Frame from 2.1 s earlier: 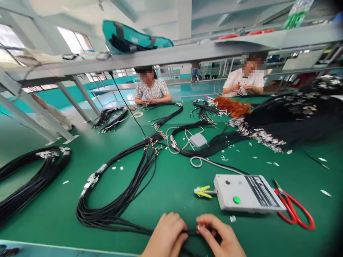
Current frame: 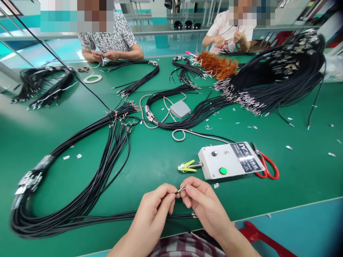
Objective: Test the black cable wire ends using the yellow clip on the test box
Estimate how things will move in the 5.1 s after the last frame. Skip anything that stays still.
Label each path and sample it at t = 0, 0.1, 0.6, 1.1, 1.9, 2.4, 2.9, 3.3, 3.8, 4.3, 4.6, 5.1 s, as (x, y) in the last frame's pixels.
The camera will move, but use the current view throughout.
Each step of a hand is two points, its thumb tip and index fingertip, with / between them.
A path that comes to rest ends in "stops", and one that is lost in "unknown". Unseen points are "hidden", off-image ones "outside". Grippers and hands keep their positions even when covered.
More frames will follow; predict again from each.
black cable: (176, 193) (176, 191) (175, 190) (178, 189) (133, 204) (128, 201) (128, 199) (129, 196) (115, 214) (71, 155) (112, 142) hidden
left hand: (176, 193)/(177, 206) (175, 192)/(177, 205) (175, 190)/(175, 202) (179, 187)/(183, 192) (174, 185)/(179, 195) (173, 167)/(175, 174) (174, 166)/(176, 173) (174, 167)/(175, 173) (166, 171)/(166, 169) (93, 160)/(91, 163) (127, 160)/(124, 154) (181, 198)/(184, 205)
right hand: (185, 185)/(181, 189) (184, 186)/(181, 190) (180, 187)/(179, 189) (180, 187)/(182, 196) (186, 183)/(185, 187) (194, 165)/(192, 170) (200, 169)/(198, 161) (231, 185)/(226, 186) (214, 202)/(206, 202) (195, 212)/(187, 213) (203, 206)/(195, 204) (196, 220)/(185, 217)

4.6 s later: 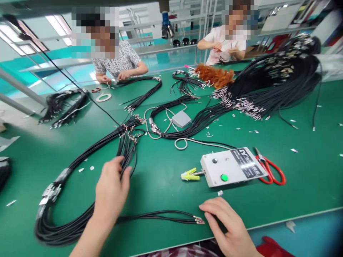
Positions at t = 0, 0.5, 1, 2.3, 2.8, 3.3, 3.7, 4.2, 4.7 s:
black cable: hidden (180, 206) (182, 203) (181, 200) (188, 198) (186, 197) (182, 196) (138, 215) (140, 206)
left hand: (135, 169)/(132, 164) (186, 205)/(189, 213) (183, 203)/(184, 218) (184, 201)/(183, 217) unknown
right hand: (208, 214)/(199, 212) (201, 229)/(190, 225) (193, 189)/(188, 194) (183, 197)/(181, 200) (182, 197)/(188, 204) (190, 195)/(191, 205) (183, 197)/(190, 204) (193, 178)/(194, 176) (194, 176)/(194, 177)

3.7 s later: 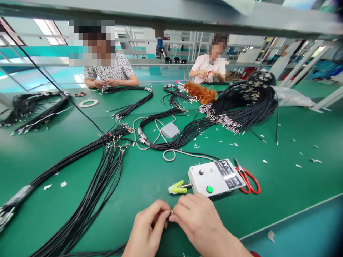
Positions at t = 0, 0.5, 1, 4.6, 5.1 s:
black cable: (169, 213) (118, 242) (121, 231) hidden hidden
left hand: (169, 211)/(172, 222) (163, 195)/(165, 204) (165, 190)/(167, 199) (173, 218)/(176, 221) (169, 217)/(172, 223)
right hand: (170, 214)/(177, 222) (181, 192)/(181, 190) (181, 190)/(182, 191) (185, 225)/(182, 225) (178, 222)/(180, 233)

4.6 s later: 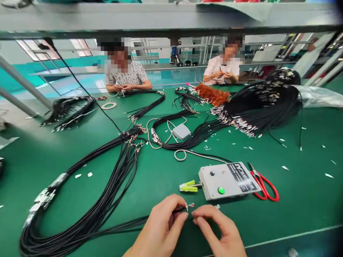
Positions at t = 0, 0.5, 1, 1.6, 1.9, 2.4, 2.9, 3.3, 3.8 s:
black cable: (129, 228) (129, 227) (132, 228) (131, 233) (132, 235) (135, 234) (128, 231) (127, 228) (128, 227)
left hand: (185, 212)/(188, 215) (182, 210)/(184, 216) (184, 216)/(185, 224) (190, 213)/(186, 211) (187, 206)/(187, 211) (181, 209)/(185, 218) (174, 192)/(176, 200) (176, 186)/(178, 193) (178, 186)/(179, 192)
right hand: (197, 219)/(193, 220) (190, 215)/(192, 225) (191, 218)/(191, 210) (183, 212)/(183, 219) (186, 212)/(189, 222) (190, 213)/(188, 208) (191, 189)/(191, 185) (194, 184)/(194, 190) (193, 186)/(193, 188)

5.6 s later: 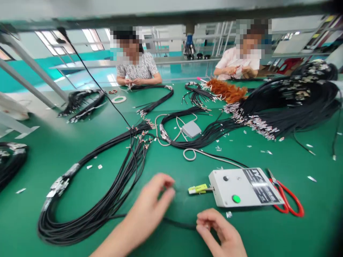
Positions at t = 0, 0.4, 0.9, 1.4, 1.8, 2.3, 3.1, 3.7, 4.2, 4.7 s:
black cable: (171, 222) (145, 213) (142, 215) (142, 217) (140, 219) (137, 225) (134, 225) (133, 218) stops
left hand: (170, 189)/(172, 183) (195, 220)/(200, 231) (195, 220)/(203, 235) (193, 216)/(199, 231) (191, 215)/(203, 213) (194, 208)/(190, 215) (192, 208)/(190, 221) (188, 188)/(186, 196) stops
right hand: (198, 223)/(197, 220) (212, 219)/(207, 217) (206, 213)/(204, 221) (209, 214)/(205, 221) (198, 213)/(198, 221) (195, 214)/(195, 226) (201, 205)/(199, 207) (206, 190)/(202, 190) (207, 189)/(203, 191) (235, 201)/(229, 192)

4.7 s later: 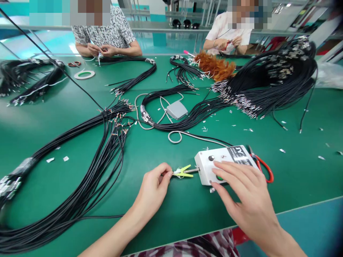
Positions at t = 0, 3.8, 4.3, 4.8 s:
bundle of black cables with labels: (8, 186) (57, 208) (12, 192) (24, 176)
left hand: (171, 172)/(171, 180) (17, 91)/(38, 98) (120, 246)/(114, 224) (121, 206)/(127, 211)

